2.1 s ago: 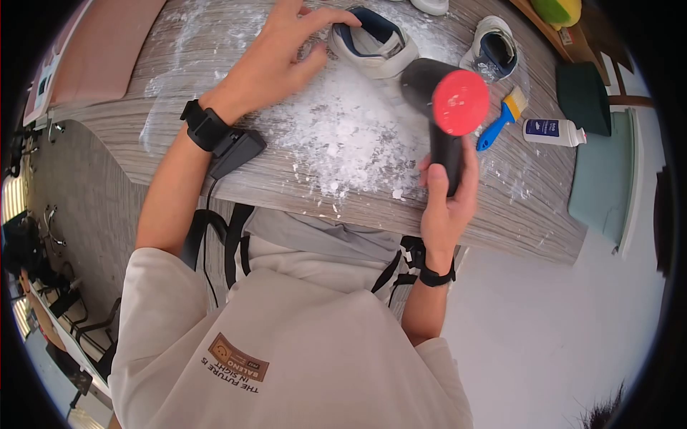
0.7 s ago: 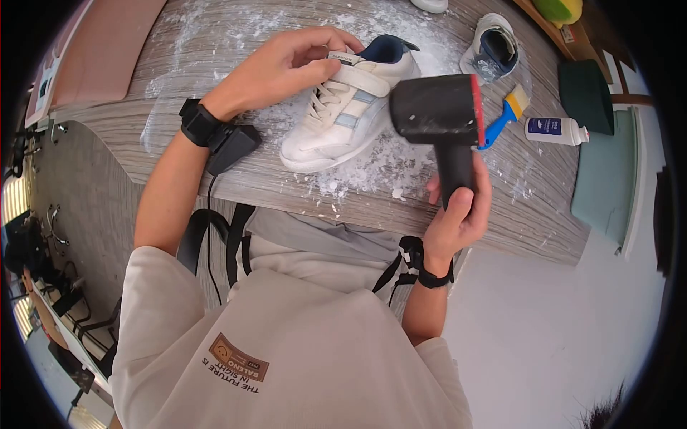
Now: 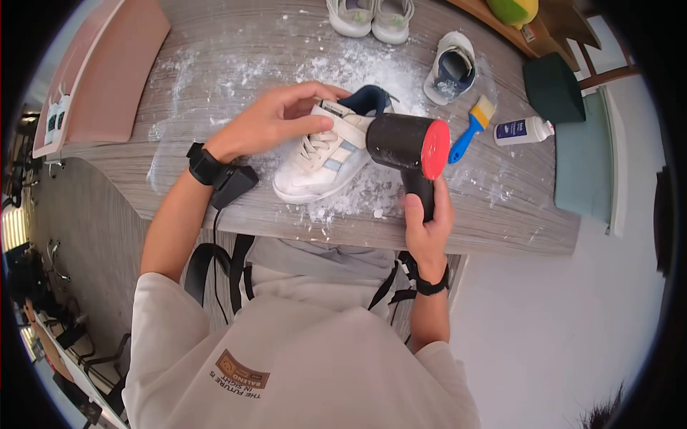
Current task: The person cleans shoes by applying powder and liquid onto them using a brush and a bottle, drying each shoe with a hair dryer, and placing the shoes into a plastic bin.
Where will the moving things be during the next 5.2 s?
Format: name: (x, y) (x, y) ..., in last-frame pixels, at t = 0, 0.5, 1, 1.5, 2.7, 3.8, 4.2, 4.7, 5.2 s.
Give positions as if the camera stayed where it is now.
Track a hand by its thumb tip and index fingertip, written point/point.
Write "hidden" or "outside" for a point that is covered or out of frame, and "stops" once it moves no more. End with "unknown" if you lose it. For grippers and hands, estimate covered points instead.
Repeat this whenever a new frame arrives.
black and red hair dryer: (411, 152) (428, 156) (383, 180) (443, 145) (446, 152) (407, 172) (379, 194) (432, 149) (432, 139)
white sneaker with navy lining: (328, 148) (346, 128) (351, 124) (349, 132) (353, 147) (346, 139) (346, 136) (342, 137) (341, 130)
left hand: (329, 125)/(341, 111) (333, 112)/(347, 90) (326, 180)/(370, 107) (332, 147)/(364, 108) (335, 175)/(377, 117) (336, 123)/(354, 98) (337, 123)/(353, 97) (336, 113)/(352, 92) (339, 110)/(350, 87)
right hand: (406, 195)/(423, 165) (412, 198)/(434, 172) (390, 207)/(405, 175) (425, 189)/(450, 165) (433, 202)/(459, 172) (413, 219)/(431, 189) (386, 231)/(407, 200) (426, 197)/(448, 176) (426, 190)/(448, 166)

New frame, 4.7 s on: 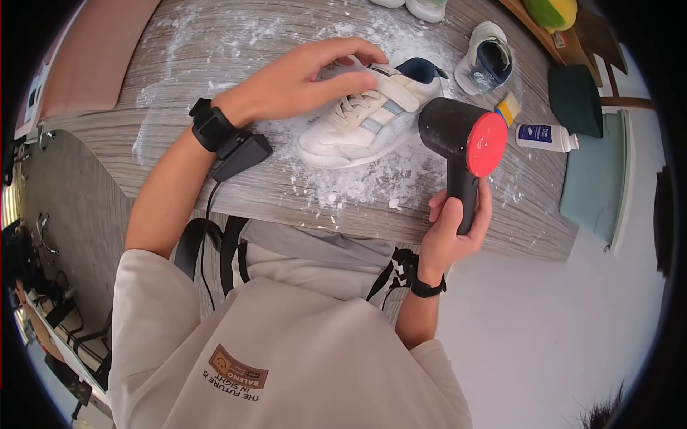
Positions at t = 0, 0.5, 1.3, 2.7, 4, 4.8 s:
black and red hair dryer: (463, 144) (464, 133) (468, 127) (467, 129) (468, 128) (432, 152)
right hand: (452, 196)/(475, 174) (451, 187)/(475, 164) (465, 183)/(478, 155) (475, 188)/(478, 158) (481, 189)/(481, 159) (462, 218)/(463, 173)

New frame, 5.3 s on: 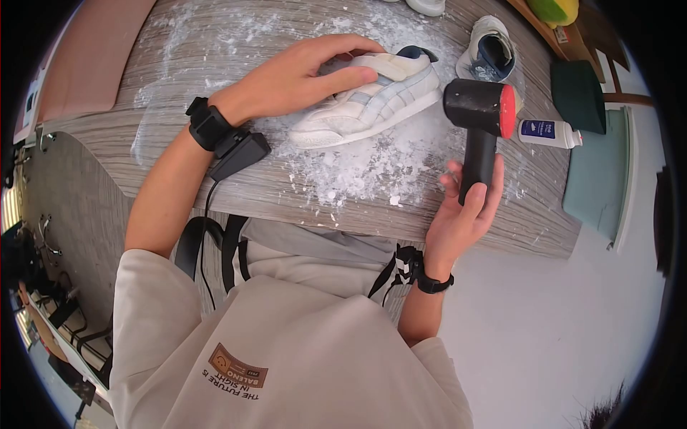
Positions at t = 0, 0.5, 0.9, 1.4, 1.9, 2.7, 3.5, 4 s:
black and red hair dryer: (479, 119) (465, 122) (426, 151) (463, 118) (463, 118) (471, 143) (508, 170) (510, 170)
white sneaker with navy lining: (366, 102) (366, 101) (365, 102) (365, 102) (364, 100) (379, 102) (416, 136) (394, 150)
left hand: (367, 78)/(380, 53) (368, 79)/(381, 54) (366, 79)/(379, 54) (366, 79)/(379, 54) (366, 78)/(379, 53) (366, 80)/(380, 53) (398, 135)/(435, 101) (379, 161)/(411, 106)
right hand: (483, 181)/(494, 157) (472, 190)/(482, 160) (452, 223)/(464, 175) (471, 192)/(483, 154) (475, 189)/(483, 154) (471, 196)/(496, 173) (505, 217)/(526, 207) (508, 226)/(522, 219)

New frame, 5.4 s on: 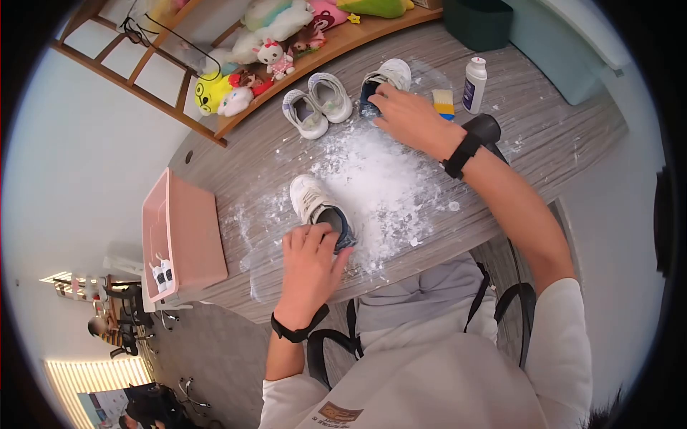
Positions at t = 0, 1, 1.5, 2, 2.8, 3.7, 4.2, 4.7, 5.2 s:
white sneaker with navy lining: (321, 212) (302, 208) (299, 210) (132, 225) hidden hidden hidden hidden hidden
white sneaker with navy lining: (385, 83) (349, 196) (346, 201) (151, 238) (152, 249) (159, 234) (161, 230) (163, 234) hidden
left hand: (348, 251)/(337, 237) (346, 266)/(336, 229) (352, 253)/(331, 226) (143, 268)/(128, 249) (142, 262)/(134, 254) (150, 240)/(147, 234) (153, 218)/(151, 225) (155, 231)/(154, 229) (154, 203)/(153, 194)
right hand: (381, 119)/(377, 99) (379, 246)/(366, 223) (437, 239)/(424, 221) (445, 220)/(435, 203) (438, 215)/(429, 203) (433, 217)/(427, 211) (433, 216)/(425, 210) (433, 213)/(428, 210) (438, 212)/(431, 204)

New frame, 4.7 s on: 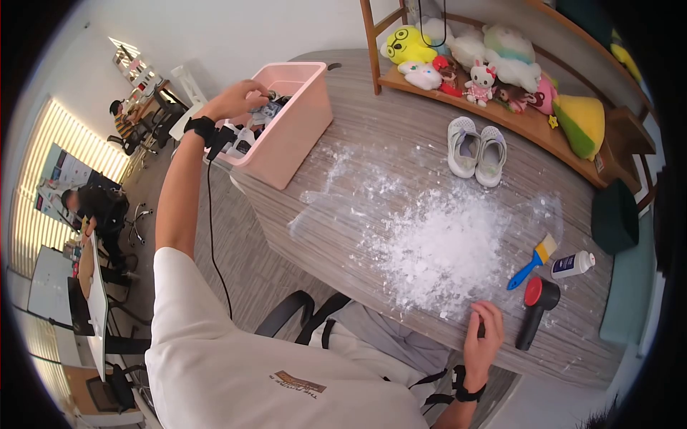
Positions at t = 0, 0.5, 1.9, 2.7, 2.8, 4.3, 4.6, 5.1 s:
white mesh shoe with green straps: (491, 156) (491, 156) (444, 245) (435, 247) (434, 247) (445, 271) (444, 270) (443, 260)
blue-handled brush: (534, 261) (534, 261) (540, 256) (519, 273) (515, 255) (535, 260) (525, 260) (511, 260)
left hand: (266, 101)/(265, 97) (299, 84)/(303, 76) (419, 287)/(433, 267) (400, 276)/(403, 263) (393, 274)/(400, 264) (398, 304)/(393, 303) (400, 298)/(398, 296) (393, 269)/(407, 262)
right hand: (477, 314)/(476, 309) (480, 317)/(483, 309) (515, 268)/(516, 263) (521, 265)/(518, 260) (517, 260)/(514, 256) (533, 261)/(530, 257) (528, 257)/(523, 253) (517, 263)/(515, 255)

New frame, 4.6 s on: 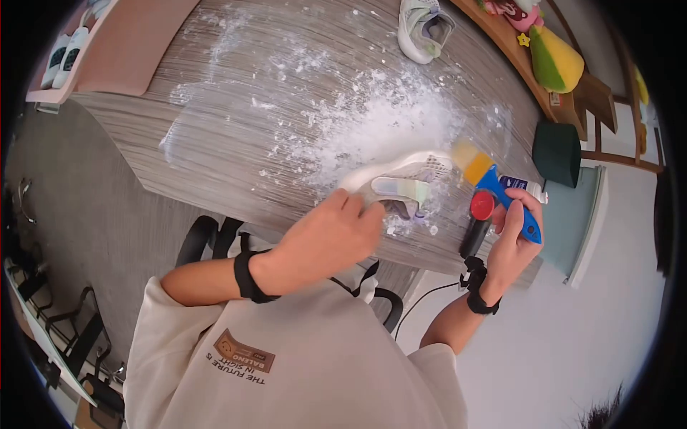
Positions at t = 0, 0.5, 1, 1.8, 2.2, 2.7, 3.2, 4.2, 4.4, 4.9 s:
white mesh shoe with green straps: (397, 184) (398, 172) (398, 164) (380, 144) (380, 147) (377, 142) (347, 111) (341, 114) (333, 121) (328, 123)
blue-handled brush: (493, 186) (475, 178) (483, 181) (446, 191) (448, 185) (484, 161) (435, 154) (438, 187) (461, 134) (435, 195)
left hand: (347, 228)/(346, 227) (335, 193)/(355, 183) (352, 180)/(358, 168) (346, 169)/(345, 153) (345, 169)/(344, 153) (338, 166)/(337, 150) (343, 177)/(347, 154) (332, 176)/(344, 162) (322, 182)/(334, 166) (322, 181)/(329, 167)
right hand: (514, 202)/(508, 193) (497, 200)/(493, 188) (499, 202)/(497, 192) (477, 212)/(473, 200) (474, 202)/(468, 193) (505, 188)/(500, 174) (457, 175)/(451, 161) (458, 196)/(453, 187) (476, 153)/(469, 140) (449, 207)/(445, 197)

